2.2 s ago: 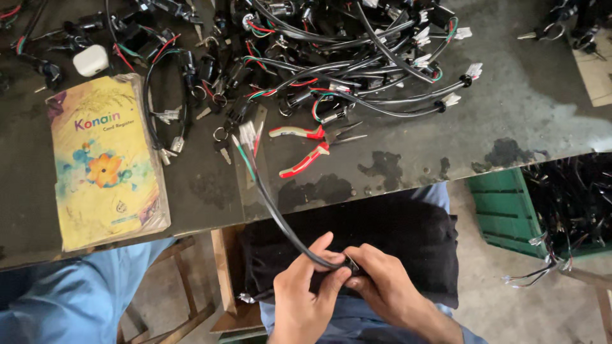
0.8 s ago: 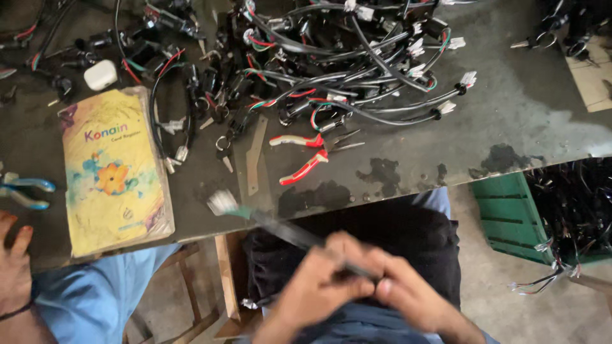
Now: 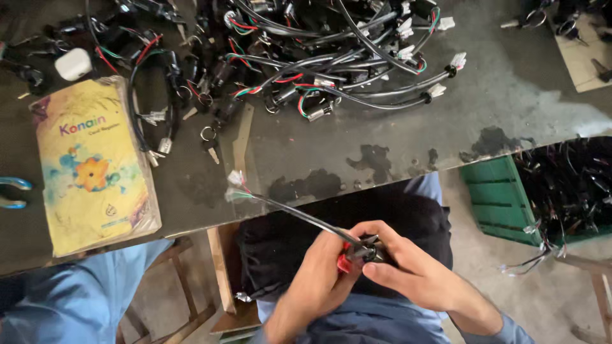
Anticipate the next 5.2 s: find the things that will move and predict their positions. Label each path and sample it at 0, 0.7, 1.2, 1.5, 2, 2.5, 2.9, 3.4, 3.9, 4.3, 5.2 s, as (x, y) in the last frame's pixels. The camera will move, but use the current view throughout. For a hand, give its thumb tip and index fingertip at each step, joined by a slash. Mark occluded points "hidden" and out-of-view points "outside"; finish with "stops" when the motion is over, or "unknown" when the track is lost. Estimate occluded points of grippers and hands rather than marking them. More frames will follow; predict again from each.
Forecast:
red and cream long-nose pliers: (348, 258) (334, 258) (339, 254) (344, 265) (316, 242) (305, 169) stops
black ignition switch with cable: (320, 225) (311, 210) (311, 208) (291, 272) hidden hidden hidden hidden hidden hidden hidden
black ignition switch with cable: hidden hidden hidden hidden hidden (294, 49) (206, 146) (218, 219) (379, 230) (297, 227) (320, 199)
left hand: (358, 262)/(353, 243) (339, 267)/(330, 256) (348, 258)/(338, 251) (354, 257)/(347, 242) (318, 250)/(307, 237) (279, 52)/(272, 41) (240, 129)/(236, 116) (262, 262)/(271, 244) (353, 264)/(352, 249) (297, 260)/(319, 264) (335, 247)/(325, 224)
right hand: (367, 269)/(355, 236) (350, 250)/(345, 230) (351, 250)/(354, 231) (368, 299)/(359, 275) (450, 178)/(460, 169) (363, 244)/(372, 224) (344, 248)/(345, 232) (308, 150)/(306, 132) (416, 187)/(396, 202) (339, 279)/(338, 263) (344, 268)/(341, 244)

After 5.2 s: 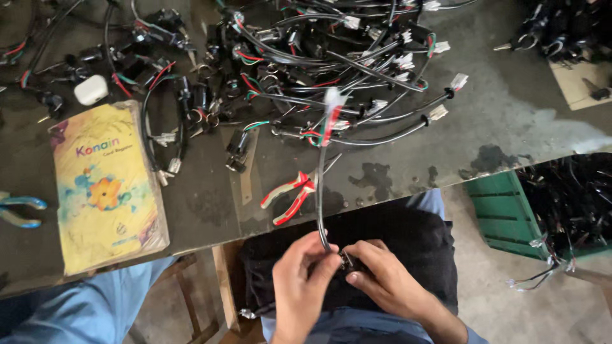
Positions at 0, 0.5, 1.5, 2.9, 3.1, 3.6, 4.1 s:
red and cream long-nose pliers: (302, 185) (302, 185) (302, 185) (340, 267) (339, 267) (339, 259) (348, 274)
black ignition switch with cable: (320, 210) (302, 215) (302, 239) (322, 209) (319, 208) (317, 209) (305, 263)
left hand: (336, 258)/(326, 235) (341, 265)/(329, 244) (345, 284)/(351, 267) (343, 275)/(335, 261) (340, 272)/(332, 262) (347, 265)/(336, 255) (352, 274)/(350, 255)
right hand: (346, 279)/(343, 255) (350, 274)/(348, 245) (356, 283)/(356, 280) (360, 263)/(354, 239) (358, 260)/(355, 240) (360, 255)/(362, 237) (369, 301)/(365, 285)

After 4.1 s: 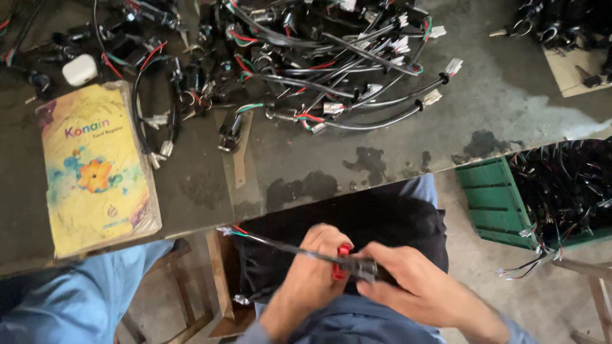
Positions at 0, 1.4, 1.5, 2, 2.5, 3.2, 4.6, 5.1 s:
red and cream long-nose pliers: (343, 262) (311, 174) stops
black ignition switch with cable: (368, 127) (247, 94) (316, 144) (372, 242) (304, 234) (288, 227) (298, 226) (351, 204)
left hand: (347, 262)/(345, 243) (265, 167)/(283, 153) (300, 229)/(309, 213) (346, 270)/(350, 266) (301, 264)/(321, 267) (333, 260)/(323, 236) (341, 281)/(347, 263) (328, 221)/(297, 170)
right hand: (364, 288)/(360, 272) (362, 268)/(359, 256) (360, 268)/(357, 256) (372, 244)/(358, 247) (342, 289)/(337, 270) (347, 268)/(342, 252) (348, 276)/(352, 268) (360, 257)/(355, 238)

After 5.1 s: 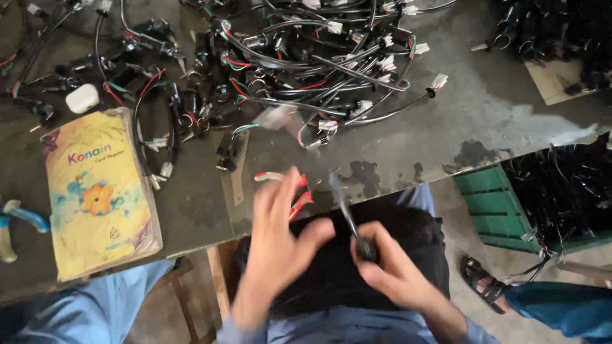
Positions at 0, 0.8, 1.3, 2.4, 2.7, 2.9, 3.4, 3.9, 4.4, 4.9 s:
red and cream long-nose pliers: (302, 191) (348, 259) (332, 256) (341, 254) (346, 261) (342, 250) (315, 179) (308, 161) stops
black ignition switch with cable: (346, 210) (318, 217) (315, 200) (317, 204) (307, 254) (318, 213) outside hidden hidden hidden
black ignition switch with cable: (289, 105) (289, 105) (289, 105) (289, 105) (289, 105) (289, 105) (289, 105) (254, 168) (403, 238) (298, 222)
left hand: (324, 228)/(292, 178) (358, 264)/(354, 247) (332, 268)/(325, 255) (348, 263)/(340, 256) (352, 258)/(349, 244) (350, 257)/(342, 243) (318, 193)/(303, 157) (259, 173)/(263, 174) (365, 279)/(360, 264) (297, 247)/(315, 253)
right hand: (357, 262)/(352, 244) (358, 268)/(346, 243) (353, 255)/(349, 235) (348, 249)/(354, 234) (370, 296)/(363, 274) (356, 255)/(360, 239) (448, 184)/(482, 166) (356, 261)/(356, 253) (417, 215)/(399, 226) (334, 290)/(336, 274)

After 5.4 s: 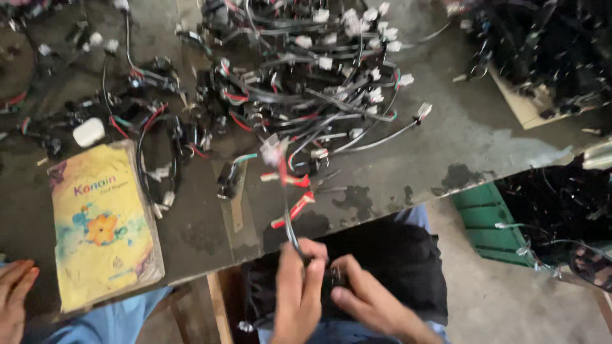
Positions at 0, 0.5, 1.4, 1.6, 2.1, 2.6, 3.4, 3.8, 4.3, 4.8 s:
red and cream long-nose pliers: (302, 191) (302, 191) (302, 191) (302, 191) (303, 190) (344, 290) (343, 290) (346, 286) (350, 297) (333, 260)
black ignition switch with cable: (292, 234) (291, 235) (293, 265) (293, 271) (343, 208) (324, 235) (322, 233) (318, 235) (303, 292) hidden
left hand: (318, 262)/(319, 258) (334, 277)/(322, 257) (345, 298)/(347, 278) (342, 302)/(346, 287) (316, 207)/(291, 173) (349, 306)/(343, 286) (341, 296)/(333, 283) (350, 295)/(339, 280) (354, 291)/(350, 274) (339, 273)/(323, 262)
right hand: (335, 293)/(334, 276) (342, 290)/(338, 266) (347, 296)/(350, 282) (354, 300)/(345, 281) (366, 267)/(368, 241) (366, 287)/(357, 258) (355, 285)/(349, 265) (361, 279)/(363, 253) (370, 324)/(362, 300) (467, 209)/(473, 189)

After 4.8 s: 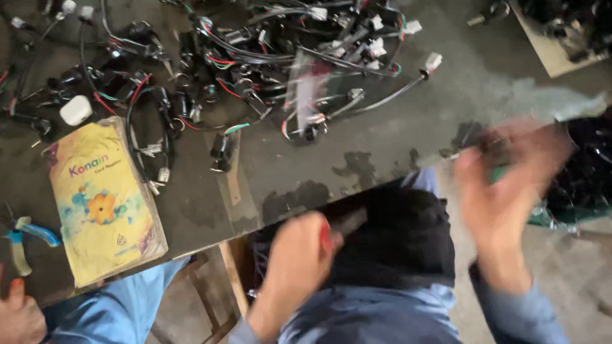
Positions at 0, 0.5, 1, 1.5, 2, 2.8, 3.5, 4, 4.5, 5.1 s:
red and cream long-nose pliers: (333, 233) (319, 199) (303, 159) (303, 159) (303, 159) (303, 159) (303, 159) (311, 159) (350, 256) (340, 254)
black ignition switch with cable: (316, 91) (326, 71) (377, 243) (376, 261) (251, 245) (304, 216) (294, 229) (347, 167) (323, 210) (322, 198)
left hand: (338, 247)/(321, 235) (318, 115)/(322, 92) (354, 276)/(355, 272) (365, 279)/(361, 268) (266, 256)/(290, 267) (344, 261)/(331, 240) (346, 272)/(348, 258) (320, 174)/(304, 154) (359, 267)/(352, 250) (336, 261)/(329, 250)
right hand: (473, 179)/(481, 157) (360, 259)/(364, 240) (423, 192)/(381, 201) (399, 218)/(390, 225) (342, 286)/(346, 273) (352, 269)/(345, 246) (355, 270)/(358, 270) (366, 230)/(369, 210) (365, 261)/(356, 234) (357, 247)/(356, 226)

